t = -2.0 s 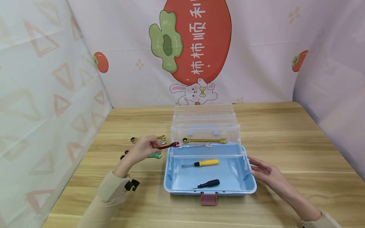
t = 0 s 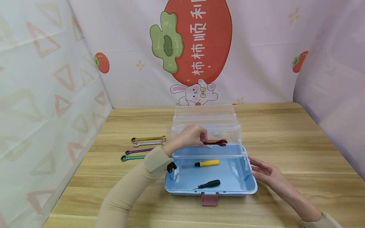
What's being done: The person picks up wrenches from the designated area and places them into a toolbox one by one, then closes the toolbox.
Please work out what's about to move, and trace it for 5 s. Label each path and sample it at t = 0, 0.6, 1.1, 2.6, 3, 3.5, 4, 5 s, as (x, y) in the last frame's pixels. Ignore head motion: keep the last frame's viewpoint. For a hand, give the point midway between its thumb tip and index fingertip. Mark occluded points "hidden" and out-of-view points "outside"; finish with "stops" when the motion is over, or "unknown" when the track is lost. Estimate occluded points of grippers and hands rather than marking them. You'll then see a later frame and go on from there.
left hand: (205, 145) (211, 149) (213, 150) (212, 150) (212, 150) (211, 149) (211, 148) (191, 145)

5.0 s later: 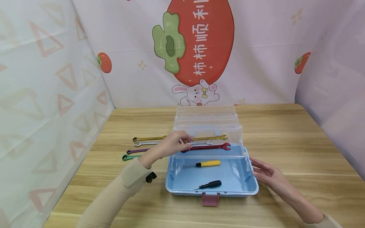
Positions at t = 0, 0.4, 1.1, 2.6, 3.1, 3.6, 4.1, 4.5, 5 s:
left hand: (193, 145) (181, 145) (164, 150) (146, 157) stops

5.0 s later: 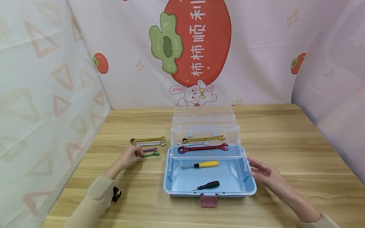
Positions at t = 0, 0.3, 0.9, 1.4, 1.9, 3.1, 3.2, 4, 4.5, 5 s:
green combination wrench: (141, 156) (141, 155) (143, 152) (147, 150) (153, 146) (178, 137) (181, 137) (201, 139) (209, 144) (212, 147)
left hand: (141, 159) (142, 158) (144, 156) (147, 153) (153, 149) (179, 141) (182, 141) (202, 142) (211, 146) (216, 150)

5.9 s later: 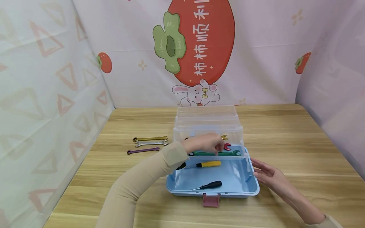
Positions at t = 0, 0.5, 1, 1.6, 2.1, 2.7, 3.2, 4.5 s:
left hand: (221, 155) (221, 155) (220, 155) (216, 150) (206, 147) (189, 146) (175, 146) (148, 148)

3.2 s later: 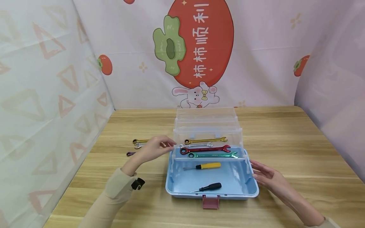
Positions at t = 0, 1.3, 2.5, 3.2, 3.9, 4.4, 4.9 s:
purple combination wrench: (142, 152) (142, 152) (144, 151) (144, 151) (144, 151) (146, 146) (148, 140)
left hand: (174, 147) (148, 150) (147, 152) (147, 152) (147, 153) (148, 148) (149, 143)

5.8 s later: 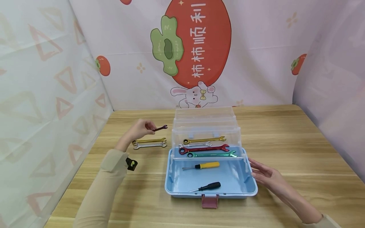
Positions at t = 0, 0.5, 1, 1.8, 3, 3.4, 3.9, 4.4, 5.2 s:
purple combination wrench: (153, 130) (160, 124) (170, 120) (192, 119) (202, 128) stops
left hand: (155, 132) (161, 126) (172, 122) (194, 120) (207, 128) (208, 129) (207, 129) (202, 124) (183, 124)

